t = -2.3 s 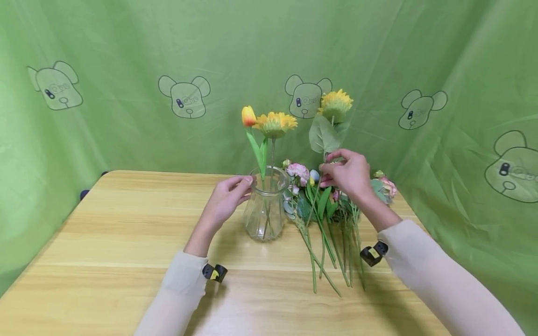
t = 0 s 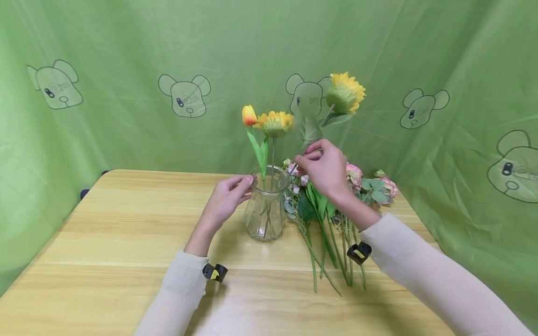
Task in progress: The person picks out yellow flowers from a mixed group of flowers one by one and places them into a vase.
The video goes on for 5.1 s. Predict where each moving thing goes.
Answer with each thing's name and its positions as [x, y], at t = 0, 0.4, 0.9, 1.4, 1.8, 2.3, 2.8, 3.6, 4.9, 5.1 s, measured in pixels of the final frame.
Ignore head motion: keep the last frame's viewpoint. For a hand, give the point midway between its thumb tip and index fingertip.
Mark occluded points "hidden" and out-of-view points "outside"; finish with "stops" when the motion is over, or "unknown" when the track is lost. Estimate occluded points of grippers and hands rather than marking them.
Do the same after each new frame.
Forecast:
yellow sunflower with leaves: [322, 126] [304, 129] [287, 133] [286, 137] [289, 139] [294, 143] [299, 145] stops
right hand: [314, 155] [299, 162] [288, 169] [287, 171] [289, 171] [295, 167] [301, 166] [306, 166] [328, 192] [328, 198]

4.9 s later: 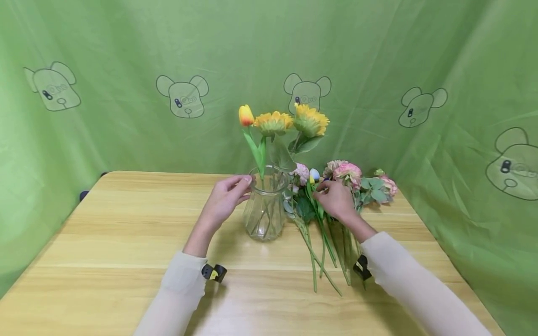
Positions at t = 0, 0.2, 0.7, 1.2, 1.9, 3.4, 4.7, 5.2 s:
yellow tulip: [321, 218] [321, 218] [321, 217] [321, 217] [319, 206] [322, 177] [334, 154] [333, 145]
right hand: [327, 191] [327, 197] [324, 205] [326, 205] [330, 199] [333, 176] [347, 149] [344, 144]

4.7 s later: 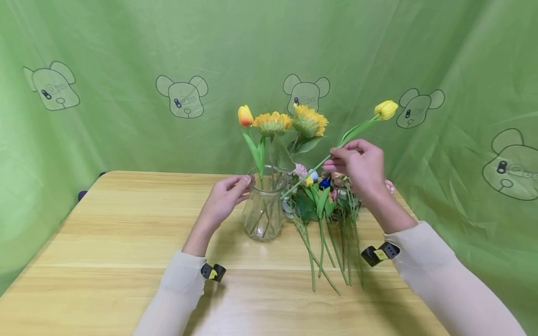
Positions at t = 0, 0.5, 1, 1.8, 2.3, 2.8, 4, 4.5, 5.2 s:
yellow tulip: [333, 154] [331, 146] [331, 139] [302, 161] [301, 162] [296, 169] [288, 175] [285, 178] [285, 178]
right hand: [345, 150] [343, 144] [339, 139] [312, 163] [311, 162] [311, 168] [301, 178] [305, 182] [328, 193]

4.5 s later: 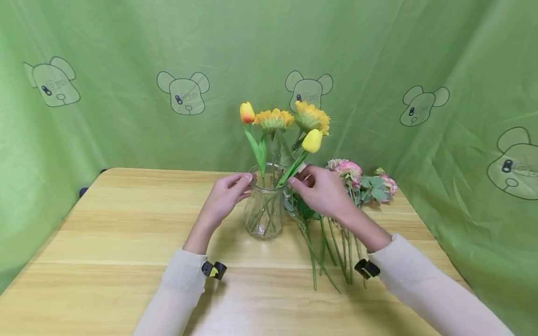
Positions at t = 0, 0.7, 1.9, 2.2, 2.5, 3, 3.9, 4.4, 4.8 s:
yellow tulip: [329, 222] [329, 222] [325, 217] [326, 217] [325, 213] [326, 200] [326, 185] [327, 178] [325, 171]
right hand: [307, 181] [330, 191] [334, 222] [337, 220] [340, 215] [339, 199] [339, 182] [338, 177] [336, 171]

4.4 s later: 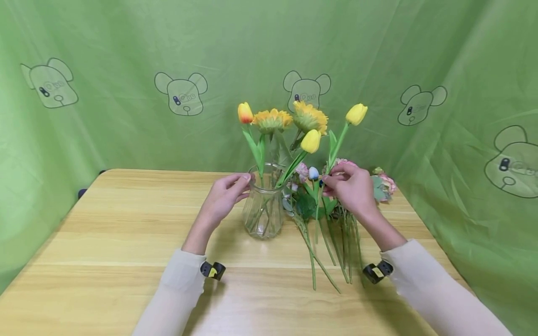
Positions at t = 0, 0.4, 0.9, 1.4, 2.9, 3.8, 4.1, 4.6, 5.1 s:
yellow tulip: [325, 177] [323, 171] [331, 158] [337, 151] [316, 160] [277, 175] [273, 176] [268, 176] [266, 174]
right hand: [337, 177] [334, 171] [340, 159] [345, 152] [322, 161] [287, 176] [285, 178] [283, 173] [290, 173]

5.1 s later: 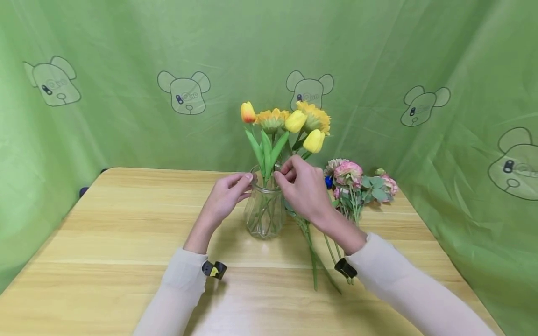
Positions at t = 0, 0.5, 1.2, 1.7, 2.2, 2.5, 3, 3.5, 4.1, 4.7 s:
left hand: [266, 177] [266, 177] [267, 176] [268, 176] [269, 176] [270, 175] [269, 176] [268, 184] [267, 194] [266, 188]
right hand: [292, 173] [299, 185] [296, 186] [298, 182] [298, 178] [299, 178] [299, 179] [301, 185] [297, 197] [296, 193]

